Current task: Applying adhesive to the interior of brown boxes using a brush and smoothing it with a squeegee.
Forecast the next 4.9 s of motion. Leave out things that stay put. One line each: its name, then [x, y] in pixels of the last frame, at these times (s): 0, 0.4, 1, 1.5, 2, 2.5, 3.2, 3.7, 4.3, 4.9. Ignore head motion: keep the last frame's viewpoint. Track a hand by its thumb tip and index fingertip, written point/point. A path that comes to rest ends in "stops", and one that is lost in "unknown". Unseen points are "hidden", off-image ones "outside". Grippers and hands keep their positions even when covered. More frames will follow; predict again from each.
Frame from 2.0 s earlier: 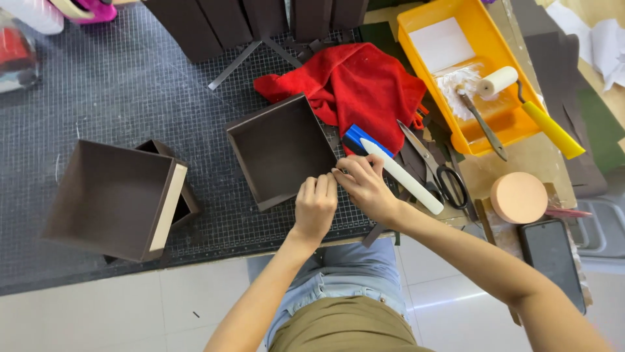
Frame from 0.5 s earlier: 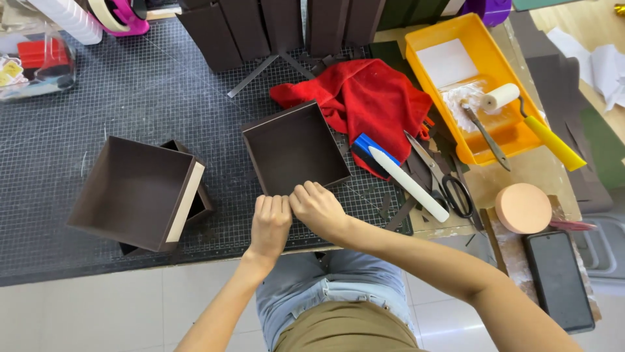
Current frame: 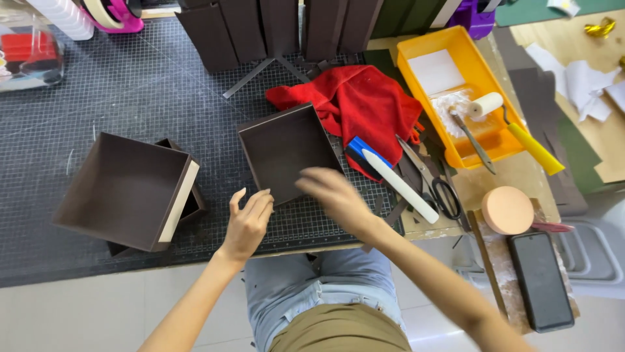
shallow dark brown box: [290, 154] [302, 162] [302, 164] [304, 160] [304, 165] [304, 164] [297, 162] [290, 125] stops
white bone folder: [400, 186] [402, 170] [342, 213] [341, 209] [381, 167] [382, 179] [404, 207] [354, 192] [335, 190] [336, 188]
left hand: [272, 206]/[272, 205] [307, 221]/[300, 222] [333, 235]/[321, 197] [322, 221]/[324, 192] [317, 222]/[325, 191] [317, 226]/[324, 191] [269, 136]/[269, 131] [305, 138]/[302, 94] [305, 134]/[309, 80] [306, 135]/[310, 80]
right hand: [311, 192]/[300, 180] [395, 174]/[401, 159] [337, 216]/[336, 194] [343, 212]/[324, 195] [366, 154]/[360, 143] [371, 161]/[369, 152] [400, 184]/[383, 176] [335, 186]/[328, 173] [322, 185]/[312, 165] [323, 181]/[308, 164]

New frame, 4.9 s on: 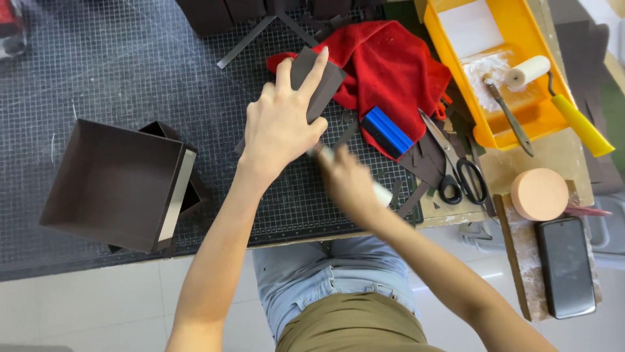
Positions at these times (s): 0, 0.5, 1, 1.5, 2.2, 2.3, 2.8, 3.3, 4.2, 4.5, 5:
white bone folder: [350, 174] [358, 156] [359, 142] [357, 145] [360, 138] [353, 158] [359, 135] [346, 175] [350, 164] [352, 161] [327, 183]
right hand: [334, 165]/[318, 146] [343, 145]/[329, 119] [337, 129]/[331, 111] [336, 132]/[333, 115] [341, 128]/[335, 110] [334, 151]/[319, 130] [338, 126]/[329, 107] [331, 172]/[306, 153] [330, 159]/[317, 135] [328, 153]/[317, 131] [311, 182]/[294, 166]

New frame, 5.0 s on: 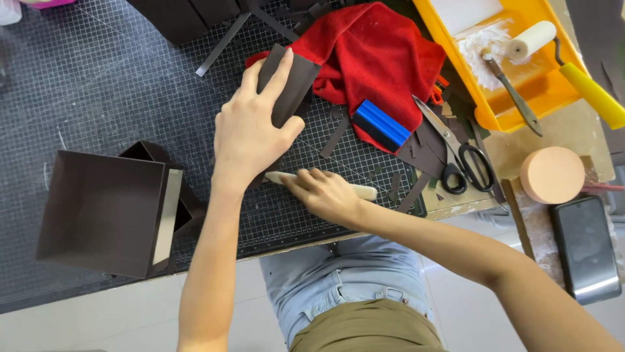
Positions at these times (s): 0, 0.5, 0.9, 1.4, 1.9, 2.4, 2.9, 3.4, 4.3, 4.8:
white bone folder: [320, 186] [324, 190] [345, 142] [322, 182] [344, 134] [336, 165] [347, 132] [326, 174] [314, 181] [309, 181]
left hand: [295, 117]/[290, 51] [291, 115]/[286, 49] [293, 117]/[284, 52] [291, 115]/[281, 49] [292, 114]/[283, 49] [291, 115]/[280, 49] [291, 114]/[278, 48] [287, 112]/[276, 50] [285, 122]/[278, 51] [267, 114]/[258, 46]
right hand: [304, 185]/[284, 172] [305, 190]/[292, 182] [329, 139]/[313, 117] [305, 180]/[291, 165] [321, 122]/[318, 107] [323, 159]/[307, 142] [330, 134]/[312, 112] [312, 178]/[298, 174] [298, 185]/[281, 182] [290, 181]/[276, 175]

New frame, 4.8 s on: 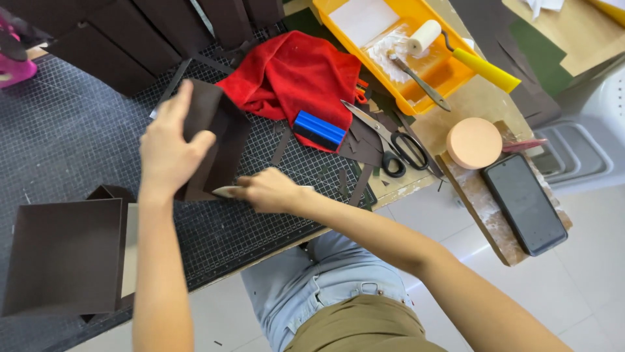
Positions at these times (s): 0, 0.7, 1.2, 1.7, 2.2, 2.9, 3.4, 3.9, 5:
shallow dark brown box: [211, 139] [217, 176] [260, 182] [260, 182] [247, 174] [253, 171] stops
white bone folder: [264, 192] [339, 174] stops
glue brush: [419, 81] [423, 51] [385, 13] [422, 34] [429, 61] [302, 228] [332, 162] [345, 128] [312, 246]
left hand: [204, 136]/[183, 81] [215, 216]/[161, 223] [264, 272]/[277, 276] [235, 238]/[236, 226] [275, 220]/[274, 211] [281, 232]/[257, 206] [277, 233]/[256, 206] [277, 233]/[256, 206] [280, 229]/[251, 206]
right hand: [243, 194]/[230, 191] [423, 54]/[420, 53] [372, 19]/[373, 25] [407, 38]/[406, 46] [409, 59]/[406, 71] [278, 224]/[282, 226] [305, 161]/[307, 166] [318, 137]/[318, 142] [281, 239]/[284, 243]

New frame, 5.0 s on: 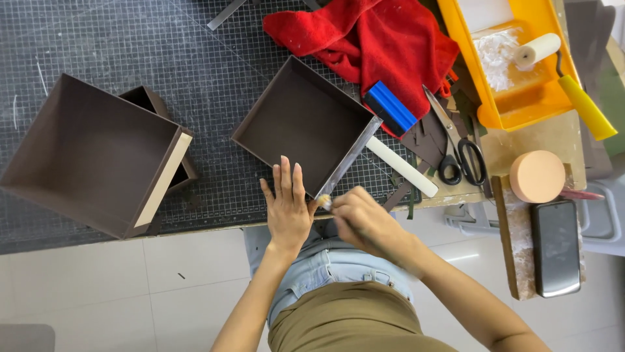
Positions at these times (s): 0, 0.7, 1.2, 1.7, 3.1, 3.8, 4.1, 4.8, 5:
shallow dark brown box: [306, 127] [306, 128] [304, 128] [303, 128] [295, 111] [291, 111] [295, 111] [302, 125] [306, 125]
white bone folder: [400, 165] [400, 165] [400, 165] [400, 165] [400, 165] [383, 158] [339, 206] [401, 143] [401, 143]
glue brush: [363, 230] [389, 189] [367, 214] [396, 153] [518, 110] stops
left hand: [321, 199]/[300, 166] [320, 201]/[300, 166] [320, 191]/[303, 165] [324, 196]/[304, 167] [339, 162]/[339, 115] [344, 117]/[349, 90] [338, 97]/[349, 88] [335, 185]/[361, 122] [334, 189]/[363, 125]
right hand: [334, 213]/[336, 217] [356, 175]/[359, 183] [335, 202]/[339, 208] [360, 157]/[362, 164] [468, 130]/[455, 102] [368, 150]/[361, 131] [325, 205]/[309, 188] [385, 172]/[370, 161] [385, 177]/[367, 164]

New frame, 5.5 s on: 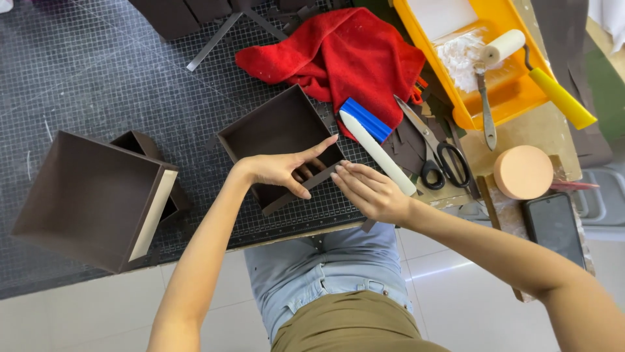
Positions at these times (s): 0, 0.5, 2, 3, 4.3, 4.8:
shallow dark brown box: [281, 147] [281, 141] [279, 132] [288, 142] stops
white bone folder: [378, 153] [378, 153] [378, 153] [336, 169] [370, 107] [373, 117]
left hand: [312, 205]/[335, 139] [314, 183]/[322, 165] [255, 192]/[257, 192] [333, 219]/[317, 176] [306, 184]/[305, 164] [252, 129]/[248, 91]
right hand: [344, 186]/[331, 179] [327, 175]/[328, 169] [283, 179]/[280, 180] [341, 184]/[331, 160] [363, 107]/[357, 83] [373, 118]/[363, 106]

